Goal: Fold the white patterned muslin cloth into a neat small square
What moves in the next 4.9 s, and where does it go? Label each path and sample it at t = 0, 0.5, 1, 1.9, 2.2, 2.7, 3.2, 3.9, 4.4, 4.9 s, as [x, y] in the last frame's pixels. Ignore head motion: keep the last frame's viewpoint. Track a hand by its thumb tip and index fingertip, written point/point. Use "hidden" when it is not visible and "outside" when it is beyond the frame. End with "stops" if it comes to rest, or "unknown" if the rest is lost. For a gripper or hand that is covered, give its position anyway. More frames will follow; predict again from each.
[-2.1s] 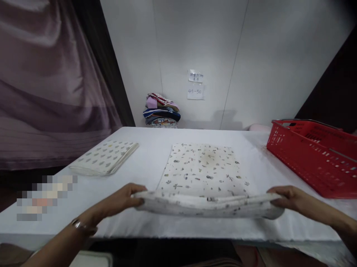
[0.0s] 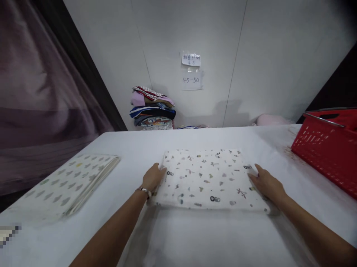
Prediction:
white patterned muslin cloth: [208, 178] [209, 179] [228, 193] [230, 212] [229, 214] [228, 213] [228, 218] [228, 213] [227, 221] [230, 219]
left hand: [165, 168]/[159, 165] [165, 182]/[158, 185] [184, 222]/[173, 211] [184, 249]/[182, 242] [183, 252]/[182, 248] [185, 252]/[185, 243] [183, 264]/[185, 249] [180, 250]/[183, 231] outside/[181, 259] outside/[186, 250]
right hand: [250, 173]/[255, 166] [254, 187]/[259, 179] [287, 193]/[289, 186] [194, 256]/[187, 233] [195, 253]/[188, 233] [194, 253]/[188, 233] [194, 253]/[185, 230] [196, 243]/[191, 217] [197, 257]/[181, 236] [196, 235]/[187, 243]

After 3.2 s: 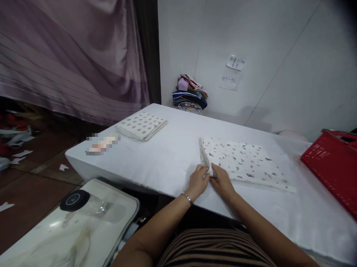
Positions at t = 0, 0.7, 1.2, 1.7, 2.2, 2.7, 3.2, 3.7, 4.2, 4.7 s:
left hand: [208, 175]/[210, 170] [206, 171]/[208, 166] [204, 176]/[207, 173] [206, 176]/[210, 171] [209, 175]/[207, 160] [210, 175]/[211, 169] [209, 176]/[210, 174] [209, 176]/[205, 180] stops
right hand: [212, 177]/[211, 164] [214, 174]/[214, 161] [215, 177]/[211, 163] [217, 167]/[211, 169] [218, 166]/[210, 168] [218, 165]/[210, 167] [215, 165]/[206, 168] [210, 168]/[201, 166] [203, 153]/[202, 145] [200, 151]/[200, 145]

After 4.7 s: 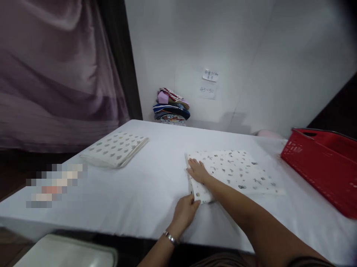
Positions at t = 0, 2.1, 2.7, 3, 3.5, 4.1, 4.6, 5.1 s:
white patterned muslin cloth: [230, 173] [232, 182] [228, 178] stops
left hand: [199, 201]/[198, 208] [182, 191]/[179, 183] [197, 179]/[192, 169] [208, 166]/[201, 158] [203, 162]/[197, 155] [203, 162]/[197, 154] [202, 165]/[196, 157] [198, 173]/[193, 165]

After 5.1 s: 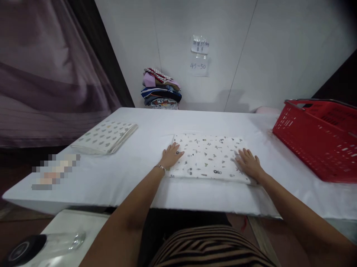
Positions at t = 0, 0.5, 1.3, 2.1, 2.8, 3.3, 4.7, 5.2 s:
white patterned muslin cloth: [209, 156] [209, 156] [209, 156] [209, 156] [209, 156] [209, 156] [208, 155] [208, 120]
left hand: [183, 153]/[180, 146] [171, 176]/[180, 167] [167, 169]/[172, 160] [175, 143]/[173, 143] [174, 140]/[173, 142] [173, 139]/[173, 141] [184, 135]/[188, 132] [173, 101]/[175, 99]
right hand: [236, 159]/[237, 152] [231, 180]/[219, 171] [230, 183]/[221, 170] [231, 175]/[227, 167] [234, 176]/[233, 164] [234, 175]/[232, 164] [233, 139]/[231, 137] [250, 100]/[251, 104]

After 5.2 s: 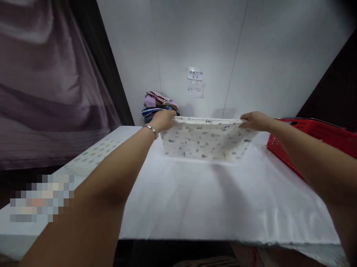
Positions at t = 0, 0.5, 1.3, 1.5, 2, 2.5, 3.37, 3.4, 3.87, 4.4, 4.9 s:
white patterned muslin cloth: [206, 139] [196, 166] [197, 171] [197, 171] [194, 176] [192, 180] [192, 174] [193, 174] [195, 173] [193, 172] [191, 172]
left hand: [173, 122]/[176, 120] [167, 180]/[174, 181] [160, 186]/[165, 179] [164, 183]/[165, 174] [149, 189]/[152, 183] [150, 196]/[156, 189] [152, 194]/[156, 190] stops
right hand: [242, 121]/[244, 124] [232, 177]/[228, 180] [207, 180]/[203, 171] [190, 180]/[190, 170] [191, 182]/[191, 173] [178, 193]/[175, 190] [219, 193]/[213, 186] [224, 193]/[219, 185] [250, 182]/[251, 187] [243, 185]/[250, 190] [245, 186]/[250, 190]

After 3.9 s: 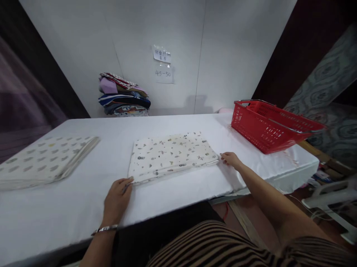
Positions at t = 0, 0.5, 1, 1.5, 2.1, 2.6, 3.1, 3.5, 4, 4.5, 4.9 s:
left hand: [130, 184]/[133, 179] [128, 184]/[131, 180] [128, 184]/[132, 180] [129, 184]/[132, 180] [130, 184]/[136, 179] [141, 177]/[143, 176] [147, 169]/[148, 172] [155, 171]/[154, 163] [157, 158]/[154, 152] [159, 147]/[155, 142] [160, 147]/[155, 142]
right hand: [220, 154]/[221, 158] [215, 158]/[220, 160] [216, 158]/[220, 159] [214, 160]/[216, 161] [218, 159]/[220, 158] [211, 160]/[208, 154] [204, 167]/[201, 155] [195, 171]/[190, 160] [176, 178]/[168, 166] [181, 140]/[183, 135] [187, 139]/[187, 134]

